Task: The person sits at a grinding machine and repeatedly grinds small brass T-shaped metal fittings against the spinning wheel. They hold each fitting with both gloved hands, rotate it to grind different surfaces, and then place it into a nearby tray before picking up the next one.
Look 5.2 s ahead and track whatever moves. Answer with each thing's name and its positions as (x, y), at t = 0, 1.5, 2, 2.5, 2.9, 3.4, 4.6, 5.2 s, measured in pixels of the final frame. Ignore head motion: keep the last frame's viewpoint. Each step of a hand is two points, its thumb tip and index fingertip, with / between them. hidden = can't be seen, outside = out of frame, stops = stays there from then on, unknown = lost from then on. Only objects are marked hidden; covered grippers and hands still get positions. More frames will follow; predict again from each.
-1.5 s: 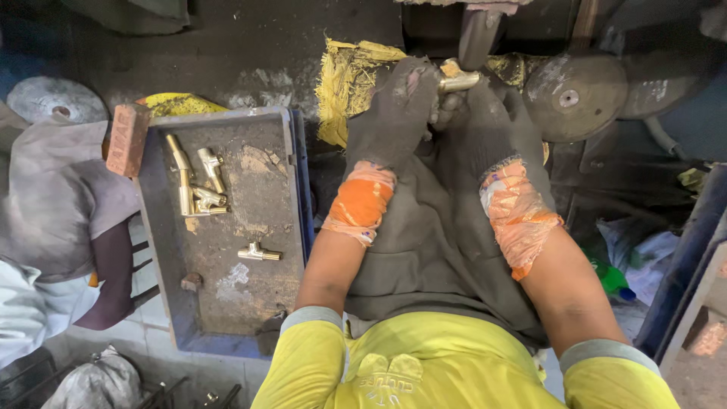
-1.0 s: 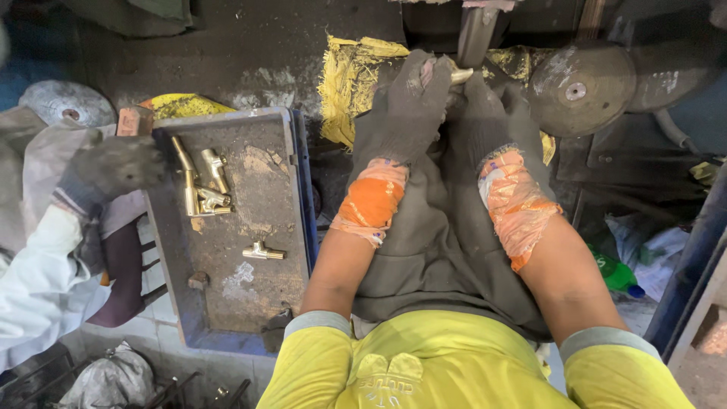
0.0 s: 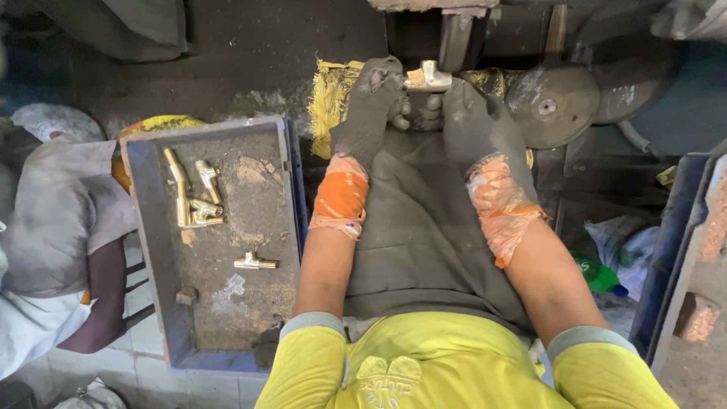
brass T-shaped fitting: (427, 80) (436, 79) (448, 74) (488, 121) (500, 152) (473, 178) (459, 78) (451, 78)
left hand: (392, 70)/(383, 62) (423, 72)/(421, 83) (437, 66)/(435, 79) (455, 184)/(448, 146) (388, 170)/(368, 138) (436, 146)/(456, 111) (431, 73)/(456, 84) (436, 76)/(471, 80)
right hand: (451, 87)/(473, 89) (453, 75)/(449, 95) (464, 56)/(444, 78) (476, 143)/(476, 103) (499, 164)/(481, 150) (500, 120)/(484, 104) (484, 79)/(474, 74) (463, 78)/(459, 74)

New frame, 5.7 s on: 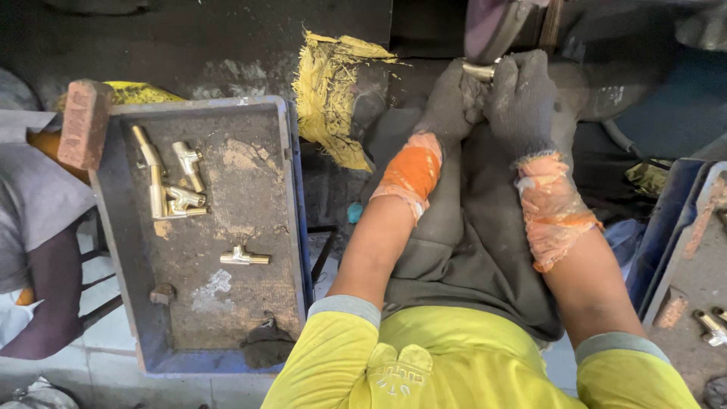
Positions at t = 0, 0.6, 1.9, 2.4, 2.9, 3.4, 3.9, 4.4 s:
brass T-shaped fitting: (479, 70) (521, 95) (493, 79) (488, 76) (477, 75) (506, 183) (539, 221) (536, 216)
left hand: (463, 57)/(478, 73) (476, 77)/(499, 77) (466, 67)/(501, 71) (468, 68)/(495, 68) (454, 61)/(483, 71) (500, 118)/(520, 126) (524, 176)/(560, 160) (519, 173)/(553, 159)
right hand: (504, 68)/(511, 71) (551, 112)/(554, 94) (510, 100)/(515, 77) (517, 93)/(519, 70) (507, 74)/(492, 82) (501, 245)/(496, 232) (500, 272)/(549, 270) (504, 264)/(558, 254)

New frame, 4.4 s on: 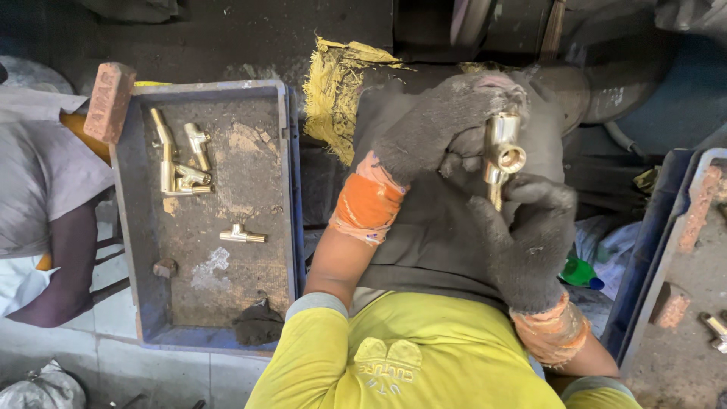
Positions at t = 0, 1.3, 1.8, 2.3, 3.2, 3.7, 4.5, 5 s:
brass T-shaped fitting: (502, 155) (472, 50) (493, 101) (507, 120) (470, 56) (464, 57) (480, 63) (473, 56)
left hand: (486, 114)/(517, 102) (450, 51)/(464, 62) (459, 69)/(475, 71) (474, 85)/(489, 88) (445, 49)/(462, 61) (436, 51)/(459, 66) (442, 48)/(468, 64) (441, 45)/(455, 59)
right hand: (474, 202)/(523, 190) (498, 27)/(489, 37) (506, 128)/(516, 126) (520, 138)/(548, 130) (497, 45)/(491, 51) (493, 43)/(489, 58) (496, 66)/(502, 54) (494, 59)/(496, 52)

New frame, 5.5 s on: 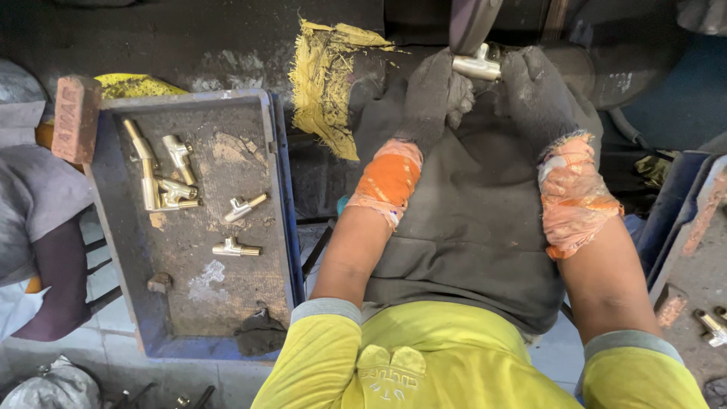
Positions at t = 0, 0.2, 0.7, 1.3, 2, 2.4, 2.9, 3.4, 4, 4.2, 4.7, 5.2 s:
brass T-shaped fitting: (477, 66) (479, 66) (503, 174) (505, 191) (476, 62) (490, 140) (495, 207) (494, 187) (462, 74) (461, 65) (481, 162) (560, 184)
left hand: (447, 50)/(461, 57) (445, 48)/(459, 58) (462, 88)/(499, 120) (478, 95)/(515, 103) (446, 50)/(476, 51) (475, 81)/(503, 99) (484, 139)/(521, 133) (467, 111)/(507, 116) (454, 50)/(484, 58) (452, 47)/(479, 56) (465, 102)/(498, 105) (462, 86)/(494, 100)
right hand: (508, 58)/(507, 62) (508, 68)/(492, 67) (494, 218)/(491, 193) (476, 233)/(517, 201) (467, 75)/(483, 83) (457, 176)/(486, 180) (453, 241)/(493, 234) (493, 226)/(475, 216) (484, 86)/(461, 74) (491, 79)/(463, 72) (473, 203)/(452, 196) (525, 220)/(512, 206)

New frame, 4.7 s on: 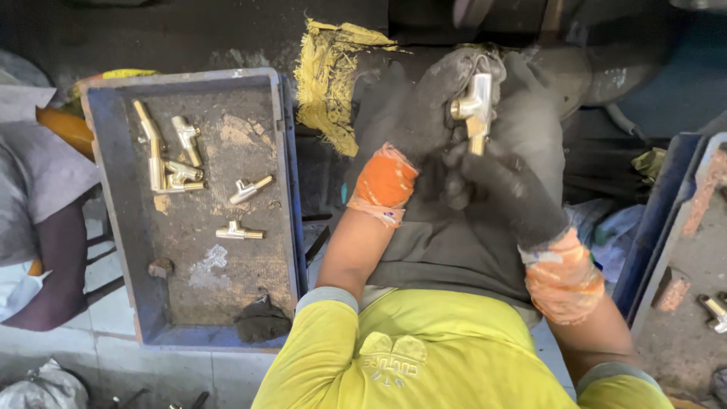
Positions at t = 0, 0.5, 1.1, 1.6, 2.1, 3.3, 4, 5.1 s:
brass T-shaped fitting: (476, 111) (541, 124) outside outside outside stops
small reddish polishing compound block: (671, 291) (671, 291) hidden hidden (665, 280) (444, 84) (509, 59) hidden
left hand: (459, 67)/(490, 73) (456, 65)/(486, 80) (474, 76)/(482, 98) (484, 88)/(492, 108) (493, 70)/(495, 102) (369, 26)/(411, 34) (315, 32)/(363, 34) (247, 194)/(247, 189)
right hand: (470, 164)/(450, 162) (519, 176)/(505, 166) outside/(726, 248) outside/(706, 252) (656, 271)/(665, 286) (463, 52)/(454, 57) (477, 80)/(466, 58) (400, 216)/(393, 182)

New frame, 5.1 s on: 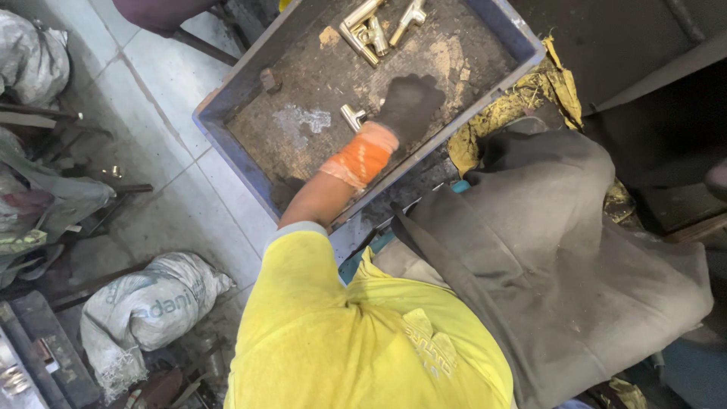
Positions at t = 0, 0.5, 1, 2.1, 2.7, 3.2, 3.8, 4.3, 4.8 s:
brass T-shaped fitting: hidden (584, 153) outside (702, 172) (718, 191) (699, 177) (700, 178) (691, 181) (701, 188)
left hand: (429, 108)/(435, 104) (540, 141)/(556, 113) (714, 190)/(718, 194) (716, 137)/(701, 144) outside (712, 158)/(697, 149) (703, 142)/(694, 142) (694, 163)/(696, 159) outside/(712, 178)
right hand: (644, 276)/(649, 244) outside/(715, 232) outside (706, 199)/(684, 188) outside/(691, 195) outside/(688, 174) (725, 207)/(703, 190) (700, 200)/(677, 184) (706, 203)/(678, 186)

